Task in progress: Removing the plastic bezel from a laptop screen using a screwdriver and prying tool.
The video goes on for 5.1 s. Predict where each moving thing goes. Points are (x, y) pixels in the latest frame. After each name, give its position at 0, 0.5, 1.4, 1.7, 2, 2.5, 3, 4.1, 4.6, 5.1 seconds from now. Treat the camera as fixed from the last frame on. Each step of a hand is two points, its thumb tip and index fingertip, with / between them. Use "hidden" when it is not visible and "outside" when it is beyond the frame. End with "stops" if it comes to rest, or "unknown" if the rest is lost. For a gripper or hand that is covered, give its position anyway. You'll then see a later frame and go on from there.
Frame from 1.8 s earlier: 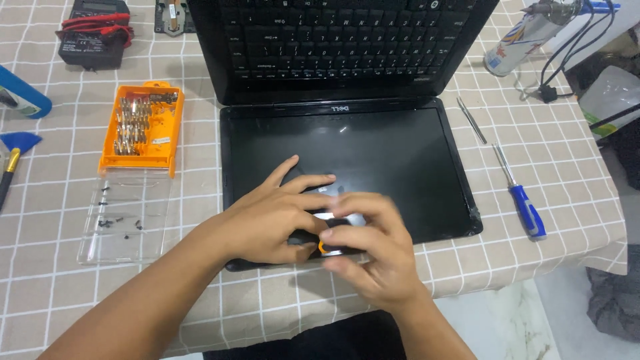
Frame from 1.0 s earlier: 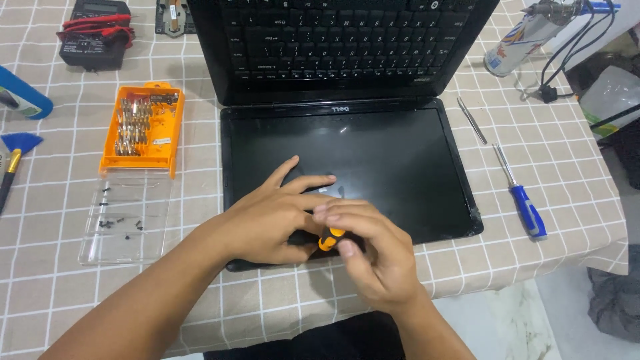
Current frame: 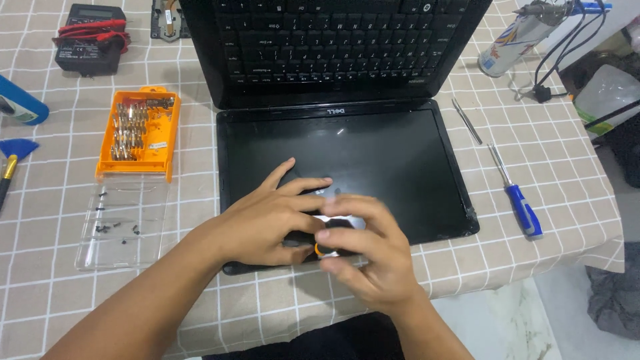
orange and black precision screwdriver: (327, 240) (331, 236) (329, 240) (339, 236) (389, 203) (394, 202) (392, 206) hidden hidden (403, 207)
left hand: (312, 255)/(322, 247) (309, 252)/(315, 251) (314, 255)/(321, 250) (313, 253)/(316, 252) (315, 256)/(324, 253) (328, 256)/(332, 253) (308, 214)/(307, 224) (75, 249)/(46, 229) (80, 241)/(76, 229) (77, 244)/(67, 227)
right hand: (325, 261)/(321, 236) (343, 242)/(331, 216) (341, 246)/(331, 229) (359, 246)/(343, 236) (428, 199)/(433, 182) stops

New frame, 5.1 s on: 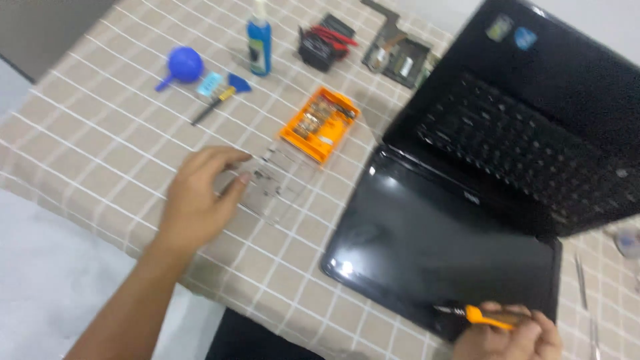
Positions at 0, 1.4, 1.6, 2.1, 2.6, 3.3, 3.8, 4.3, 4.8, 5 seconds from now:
orange and black precision screwdriver: (482, 316) (371, 274) (371, 275) (345, 271) (350, 265) (355, 272) (362, 277) (360, 280) (362, 274) (363, 274)
left hand: (247, 177)/(249, 161) (320, 270)/(325, 271) (318, 269)/(325, 271) (317, 274)/(319, 272) (321, 276)/(321, 267) (329, 284)/(329, 266) (329, 283)/(326, 278) (325, 281)/(327, 259) (341, 283)/(343, 260) (340, 288)/(339, 264)
right hand: (517, 313)/(502, 315) (382, 285)/(407, 279) (383, 286)/(407, 280) (357, 284)/(353, 273) (345, 267)/(357, 258) (357, 263)/(348, 248) (366, 271)/(351, 258) (367, 275)/(347, 264) (348, 279)/(349, 259) (352, 269)/(363, 247)

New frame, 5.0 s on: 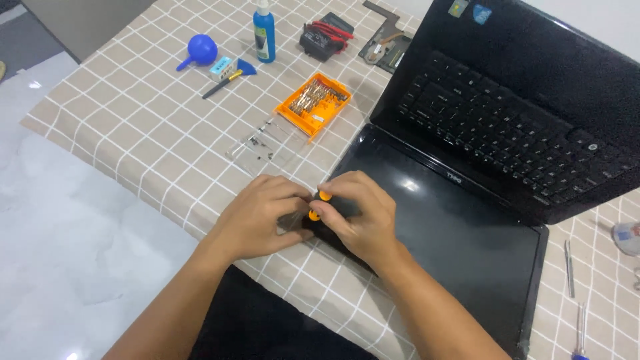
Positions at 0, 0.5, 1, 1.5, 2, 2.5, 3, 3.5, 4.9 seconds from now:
orange and black precision screwdriver: (319, 206) (314, 210) (314, 203) (311, 206) (312, 205) (310, 203) (334, 179) (332, 165) (321, 151)
left hand: (311, 237)/(311, 215) (309, 235)/(311, 212) (313, 242)/(318, 194) (310, 241)/(319, 199) (310, 234)/(315, 203) (308, 233)/(313, 204) (311, 232)/(312, 197) (315, 160)/(320, 158) (326, 153)/(323, 144)
right hand: (310, 202)/(320, 182) (310, 204)/(311, 192) (311, 206)/(314, 186) (306, 207)/(301, 198) (308, 210)/(303, 192) (315, 194)/(306, 187) (355, 163)/(358, 156) (353, 167)/(363, 173) (366, 157)/(362, 157)

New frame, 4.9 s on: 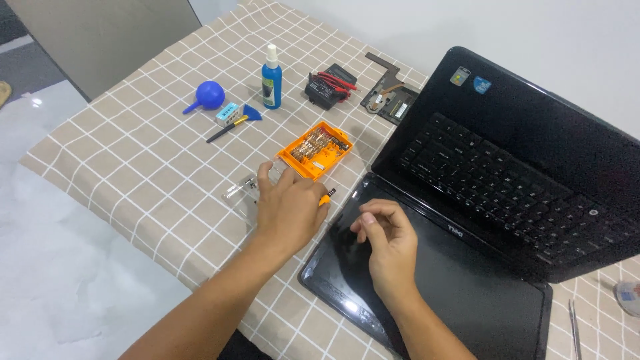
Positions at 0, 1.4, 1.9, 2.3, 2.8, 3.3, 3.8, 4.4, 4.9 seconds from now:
orange and black precision screwdriver: (322, 201) (310, 209) stops
blue-handled screwdriver: outside outside outside outside outside (390, 265) (353, 247) (344, 249) (315, 267)
left hand: (326, 204)/(324, 194) (286, 267)/(301, 261) (280, 252)/(288, 243) (277, 253)/(283, 242) (285, 258)/(301, 253) (297, 273)/(304, 272) (298, 290)/(308, 272) (300, 291)/(306, 276) (301, 294)/(304, 266)
right hand: (367, 213)/(363, 213) outside outside outside outside (404, 264)/(397, 252) (354, 239)/(398, 195) (338, 250)/(382, 207) (311, 257)/(318, 232)

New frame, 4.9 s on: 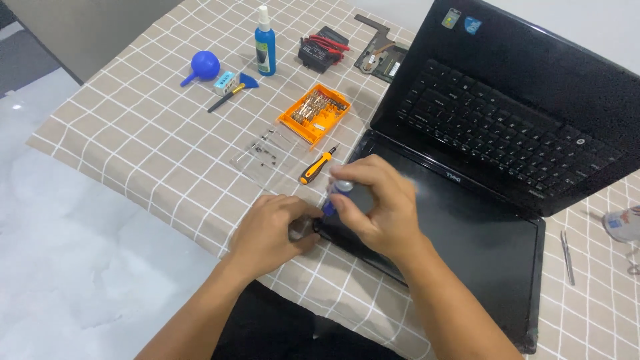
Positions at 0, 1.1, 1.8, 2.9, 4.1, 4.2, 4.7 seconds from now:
right hand: (329, 192)/(334, 169) (360, 192)/(350, 173) (348, 198)/(352, 179) (368, 192)/(361, 165) (356, 194)/(360, 170) (362, 196)/(354, 170) (345, 202)/(354, 169)

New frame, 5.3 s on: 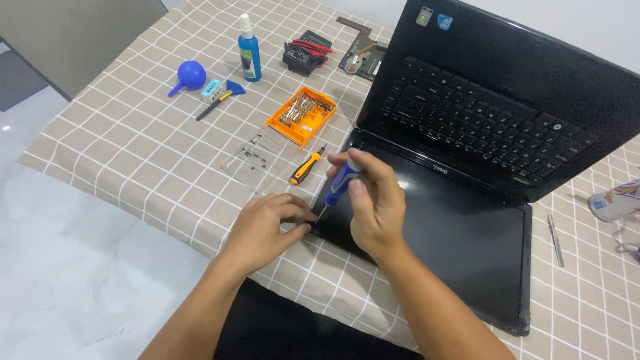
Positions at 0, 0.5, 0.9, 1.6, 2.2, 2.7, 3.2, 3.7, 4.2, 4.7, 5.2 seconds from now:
blue-handled screwdriver: (335, 194) (338, 190) (348, 184) (354, 172) (350, 165) (354, 168) (355, 168) (355, 172) (382, 196) stops
left hand: (310, 228)/(313, 217) (308, 227)/(313, 217) (310, 228)/(313, 218) (306, 226)/(310, 218) (256, 179)/(255, 176) (246, 148)/(253, 140) (233, 139)/(243, 129) (238, 141)/(245, 132) (247, 143)/(248, 120) (354, 90)/(344, 76) (348, 84)/(362, 90)
right hand: (355, 182)/(349, 154) (365, 175)/(359, 149) (385, 164)/(380, 139) (399, 154)/(402, 135) (398, 154)/(393, 158) (392, 152)/(388, 158) (393, 152)/(387, 162) (399, 154)/(392, 163) (422, 156)/(409, 161) stops

